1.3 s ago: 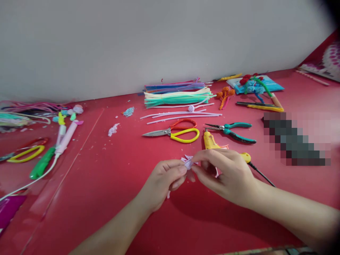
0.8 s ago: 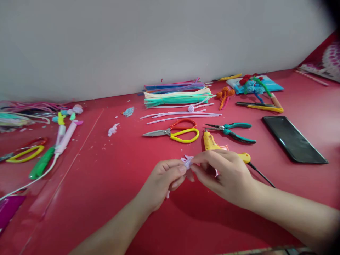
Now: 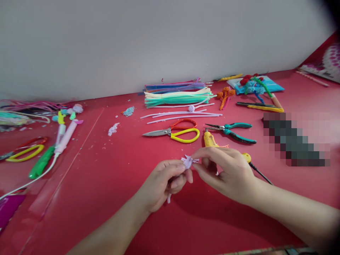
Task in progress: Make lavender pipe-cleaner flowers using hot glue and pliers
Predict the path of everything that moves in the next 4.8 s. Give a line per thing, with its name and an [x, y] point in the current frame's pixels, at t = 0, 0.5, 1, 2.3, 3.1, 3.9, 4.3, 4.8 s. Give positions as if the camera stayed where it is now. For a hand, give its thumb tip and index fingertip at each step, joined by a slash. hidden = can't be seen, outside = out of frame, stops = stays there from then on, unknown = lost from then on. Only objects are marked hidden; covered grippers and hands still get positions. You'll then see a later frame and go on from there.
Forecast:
lavender pipe-cleaner flower with stem: [188, 163] [188, 163] [188, 164] [188, 162] [186, 159] [169, 145] [169, 141] [166, 142]
yellow hot glue gun: [211, 144] [211, 144] [211, 144] [211, 144] [211, 144] [211, 144] [215, 153] [220, 162]
left hand: [185, 165]/[190, 182] [185, 165]/[190, 181] [187, 166]/[191, 179] [186, 167]/[188, 171] [184, 164]/[192, 175] [169, 150]/[174, 161] [171, 147]/[171, 153] [169, 147]/[171, 151]
right hand: [198, 165]/[193, 161] [197, 166]/[194, 163] [198, 166]/[196, 163] [201, 164]/[198, 157] [202, 169]/[191, 155] [219, 149]/[214, 146] [230, 157]/[222, 158] [206, 162]/[204, 160]

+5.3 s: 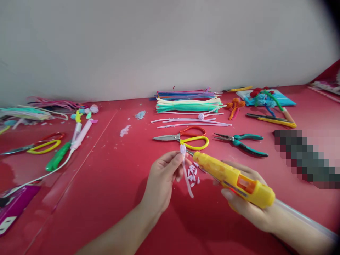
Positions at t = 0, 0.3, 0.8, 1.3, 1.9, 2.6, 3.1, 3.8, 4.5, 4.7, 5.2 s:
lavender pipe-cleaner flower with stem: [183, 151] [182, 150] [184, 151] [184, 151] [184, 151] [184, 151] [182, 151] [182, 150] [183, 152] [187, 154] [197, 163]
yellow hot glue gun: [235, 180] [231, 175] [231, 174] [232, 176] [232, 176] [235, 178] [225, 164] [219, 156] [218, 148] stops
left hand: [183, 155]/[186, 159] [183, 156]/[188, 162] [185, 156]/[190, 163] [184, 156]/[189, 162] [184, 156]/[190, 162] [184, 156]/[190, 162] [184, 155]/[189, 164] [182, 154]/[187, 158] [182, 154]/[187, 161] [185, 157]/[190, 165] [195, 165]/[199, 176]
right hand: [222, 188]/[229, 195] [224, 186]/[235, 197] [223, 187]/[224, 189] [224, 187]/[226, 191] [221, 186]/[228, 197] [222, 186]/[231, 197] unknown

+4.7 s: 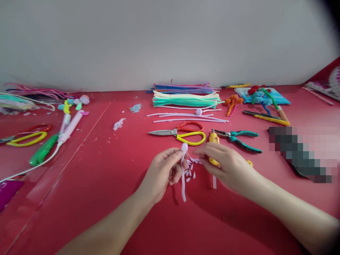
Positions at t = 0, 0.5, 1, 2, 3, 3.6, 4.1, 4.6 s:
lavender pipe-cleaner flower with stem: [184, 149] [194, 158] [195, 161] [196, 160] [196, 161] [197, 162] [198, 169] [199, 168]
left hand: [182, 152]/[186, 161] [192, 161]/[195, 171] [194, 162]/[198, 172] [195, 166]/[199, 167] [194, 167]/[198, 169] [194, 169]/[197, 168] [191, 174]/[201, 166] [193, 174]/[202, 168]
right hand: [205, 160]/[197, 161] [203, 158]/[200, 160] [203, 158]/[202, 162] [206, 162]/[202, 164] [210, 161]/[207, 161] [208, 165]/[203, 166] [212, 176]/[210, 177] [210, 175]/[208, 177]

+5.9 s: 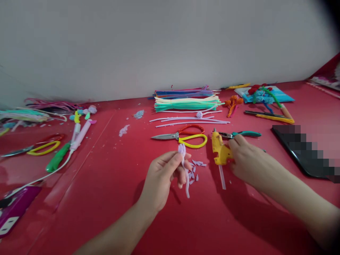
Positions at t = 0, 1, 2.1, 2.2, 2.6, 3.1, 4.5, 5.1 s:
lavender pipe-cleaner flower with stem: [182, 151] [180, 150] [180, 149] [180, 149] [173, 145] [177, 146] [192, 158] [195, 161]
yellow hot glue gun: [220, 151] [229, 176] [227, 177] [226, 177] [220, 154] [220, 162] [220, 169] [220, 169]
left hand: [182, 154]/[190, 158] [182, 153]/[186, 166] [181, 152]/[186, 164] [181, 153]/[185, 164] [175, 148]/[180, 151] [179, 150]/[184, 153] [193, 163]/[196, 174] [196, 165]/[197, 179]
right hand: [238, 156]/[230, 155] [210, 181]/[218, 185] [210, 179]/[220, 186] [209, 180]/[221, 187] [229, 163]/[223, 160] [217, 162]/[215, 163] [201, 155]/[201, 158] [202, 158]/[202, 160]

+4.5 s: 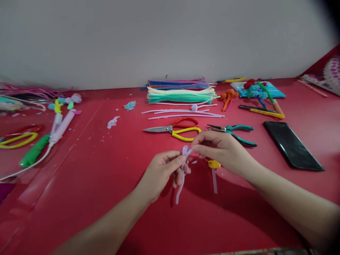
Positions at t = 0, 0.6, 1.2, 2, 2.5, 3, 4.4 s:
right hand: [194, 148]/[194, 152] [195, 151]/[195, 154] [201, 155]/[195, 153] [195, 160]/[193, 157] [194, 159]/[192, 156] [193, 160]/[193, 157] [196, 161]/[192, 156]

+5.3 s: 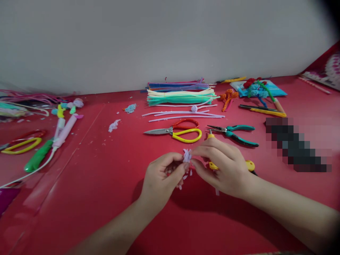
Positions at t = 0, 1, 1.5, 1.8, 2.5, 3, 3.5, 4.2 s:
lavender pipe-cleaner flower with stem: [187, 157] [187, 157] [175, 146] [173, 144] [169, 143] [173, 145] stops
yellow hot glue gun: [214, 164] [214, 164] [214, 164] [216, 155] [225, 164] [221, 169] [219, 170] [219, 170]
left hand: [187, 164]/[188, 166] [187, 165]/[187, 168] [176, 151]/[182, 157] [175, 150]/[181, 153] [174, 148]/[181, 157] [177, 151]/[181, 163] stops
right hand: [197, 162]/[192, 159] [196, 162]/[192, 159] [221, 142]/[219, 141] [235, 162]/[224, 159] [209, 176]/[210, 176] [208, 177]/[211, 182] [205, 176]/[214, 185] [205, 175]/[214, 184]

